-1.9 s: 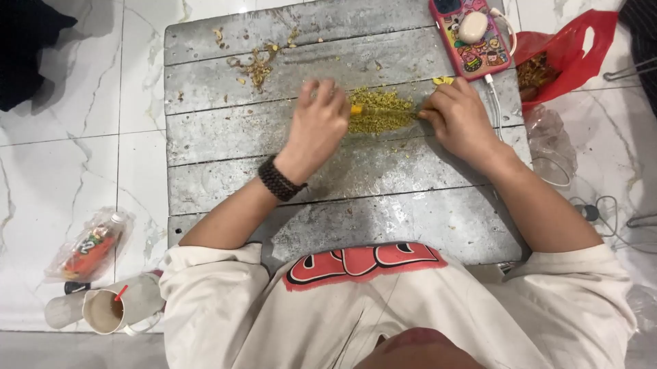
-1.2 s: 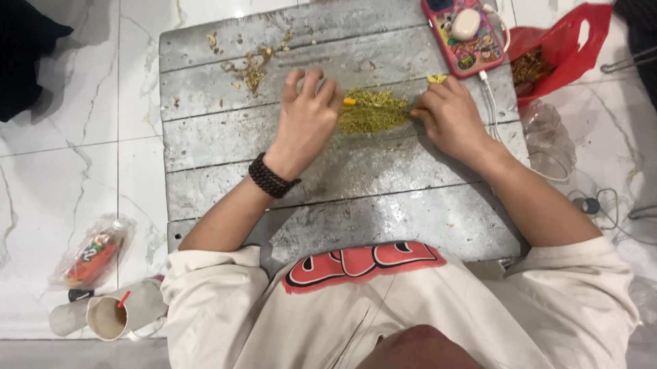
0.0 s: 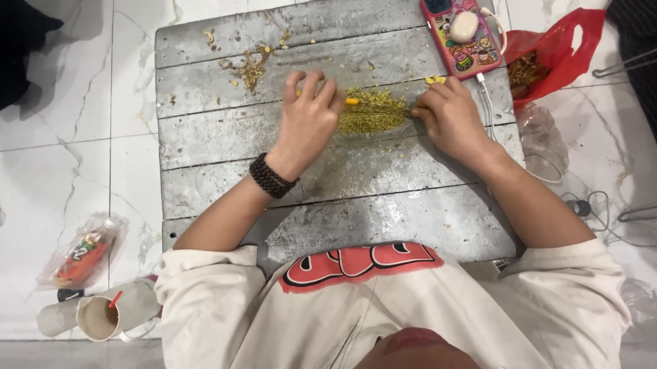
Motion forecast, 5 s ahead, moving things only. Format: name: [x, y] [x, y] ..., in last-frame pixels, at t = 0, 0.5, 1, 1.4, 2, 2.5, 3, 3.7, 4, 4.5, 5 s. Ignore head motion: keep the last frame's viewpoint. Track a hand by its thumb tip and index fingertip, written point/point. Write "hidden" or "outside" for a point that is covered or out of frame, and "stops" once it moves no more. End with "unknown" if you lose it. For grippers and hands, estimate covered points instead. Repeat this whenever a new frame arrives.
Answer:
yellow-handled knife: [362, 103] [362, 96] [363, 89] [359, 96] [362, 100] [362, 102] [358, 110] [352, 109] [352, 106] [355, 97] [350, 103]
left hand: [334, 96]/[336, 96] [338, 92]/[341, 84] [340, 84]/[344, 77] [342, 97]/[337, 91] [338, 95]/[336, 88] [333, 103]/[331, 93] [332, 115]/[329, 106] [328, 111]/[326, 102] [327, 107]/[322, 96] [337, 96]/[327, 84] [327, 108]/[322, 101]
right hand: [410, 112]/[422, 110] [419, 110]/[421, 109] [423, 101]/[425, 103] [421, 100]/[423, 100] [421, 105]/[420, 105] [419, 102]/[420, 103] [418, 102]/[420, 103] [413, 96]/[412, 97] [412, 99]/[414, 100] [412, 104]/[414, 105] [407, 96]/[410, 96]

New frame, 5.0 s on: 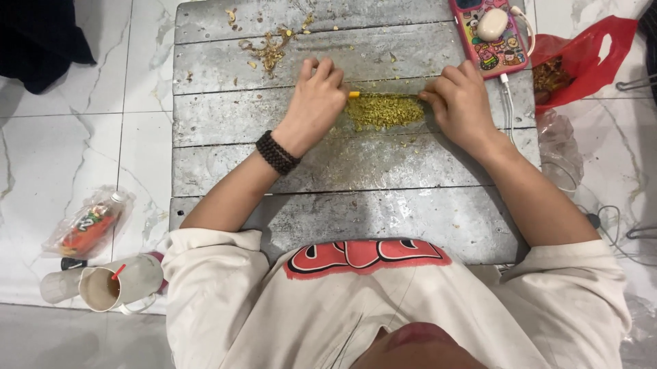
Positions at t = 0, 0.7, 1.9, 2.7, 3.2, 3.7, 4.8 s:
yellow-handled knife: [365, 94] [370, 102] [367, 103] [365, 105] [365, 104] [363, 101] [360, 108]
left hand: [342, 98]/[337, 91] [344, 103]/[342, 94] [338, 99]/[341, 98] [336, 100]/[341, 97] [337, 103]/[339, 87] [337, 99]/[335, 94] [333, 109]/[336, 110]
right hand: [425, 92]/[427, 92] [427, 103]/[430, 102] [419, 109]/[429, 107] [420, 105]/[429, 100] [424, 105]/[429, 102] [421, 100]/[425, 100] [402, 113]/[404, 87]

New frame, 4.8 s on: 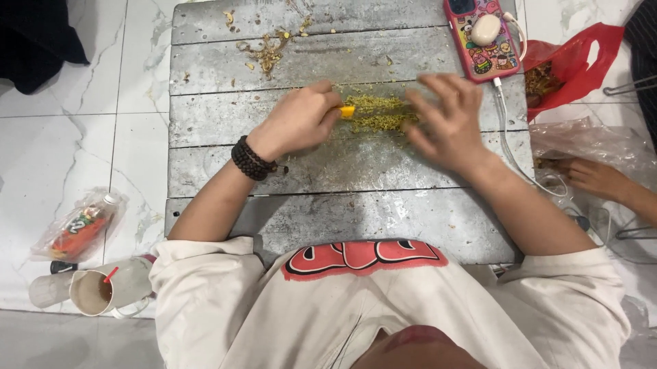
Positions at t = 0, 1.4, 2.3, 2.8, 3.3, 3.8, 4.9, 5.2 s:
yellow-handled knife: [359, 111] [391, 89] [382, 101] [357, 117] [323, 134] [333, 134] [337, 128] [328, 123]
left hand: [333, 111]/[336, 113] [361, 100]/[375, 100] [364, 116]/[375, 99] [331, 138]/[347, 123] [292, 151]/[311, 141] [307, 156]/[322, 139] [316, 141]/[326, 127] [306, 138]/[314, 121]
right hand: [400, 115]/[402, 90] [377, 139]/[371, 101] [380, 139]/[376, 99] [371, 145]/[362, 109] [381, 131]/[386, 93] [381, 133]/[380, 101] [418, 98]/[416, 81] [413, 101]/[412, 95]

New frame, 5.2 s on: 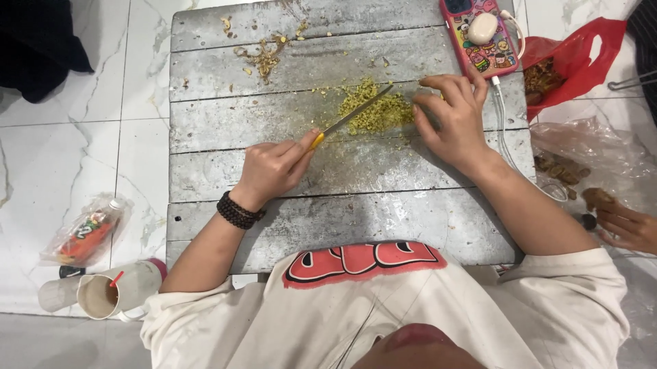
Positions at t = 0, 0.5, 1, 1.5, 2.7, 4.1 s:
yellow-handled knife: [330, 131] [310, 118] [336, 133] [346, 142] [342, 134] [336, 134]
left hand: [308, 147]/[316, 130] [298, 139]/[303, 120] [316, 156]/[328, 136] [324, 158]/[336, 143] [322, 152]/[329, 129] [310, 153]/[327, 139]
right hand: [415, 108]/[414, 101] [413, 108]/[416, 106] [413, 107]/[415, 105] [414, 108]/[414, 102] [416, 109]/[412, 101] [416, 105]/[417, 84]

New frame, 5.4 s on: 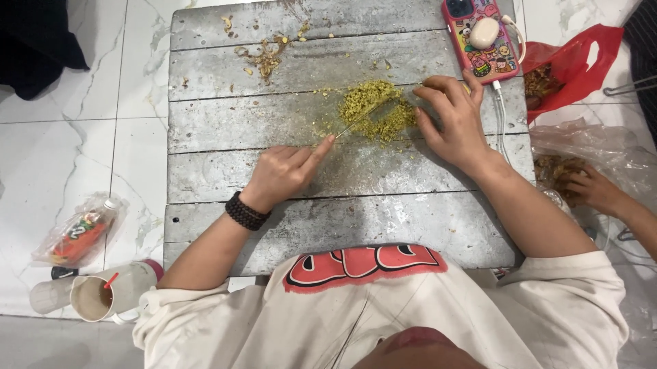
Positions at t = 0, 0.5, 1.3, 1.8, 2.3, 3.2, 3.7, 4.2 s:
yellow-handled knife: [340, 133] [334, 137] [337, 144] [332, 136] [327, 138] [353, 153] [381, 151] [366, 153]
pile of minced yellow ginger: [377, 111] [377, 111] [377, 111] [377, 111] [377, 111] [383, 114] [390, 111] [380, 116]
left hand: [316, 154]/[332, 139] [305, 156]/[326, 141] [314, 158]/[328, 142] [306, 153]/[323, 137] [301, 155]/[316, 138] [329, 168]/[343, 151] [351, 165]/[375, 152] [338, 170]/[360, 149]
right hand: [417, 110]/[415, 94] [416, 112]/[415, 96] [420, 108]/[418, 91] [419, 110]/[416, 92] [417, 109]/[415, 92] [422, 292]/[408, 262] [390, 331]/[383, 315] [521, 297]/[517, 290]

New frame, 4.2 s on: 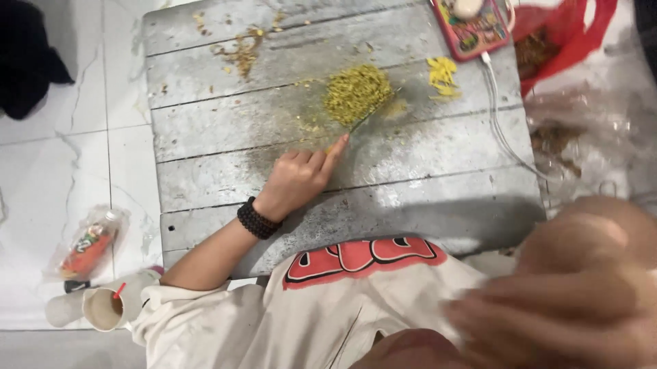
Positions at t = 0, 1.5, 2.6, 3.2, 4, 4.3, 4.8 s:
yellow-handled knife: [349, 133] [319, 131] [279, 143] [323, 153] [310, 146] [284, 127] [313, 97]
left hand: [324, 154]/[342, 130] [299, 156]/[316, 132] [268, 171]/[273, 147] [315, 180]/[321, 147] [295, 170]/[304, 146] [271, 153]/[278, 127] [299, 121]/[307, 98]
right hand: [516, 269]/[511, 261] [401, 89]/[396, 68] [406, 95]/[399, 74] [406, 99]/[398, 80] [406, 96]/[401, 83] stops

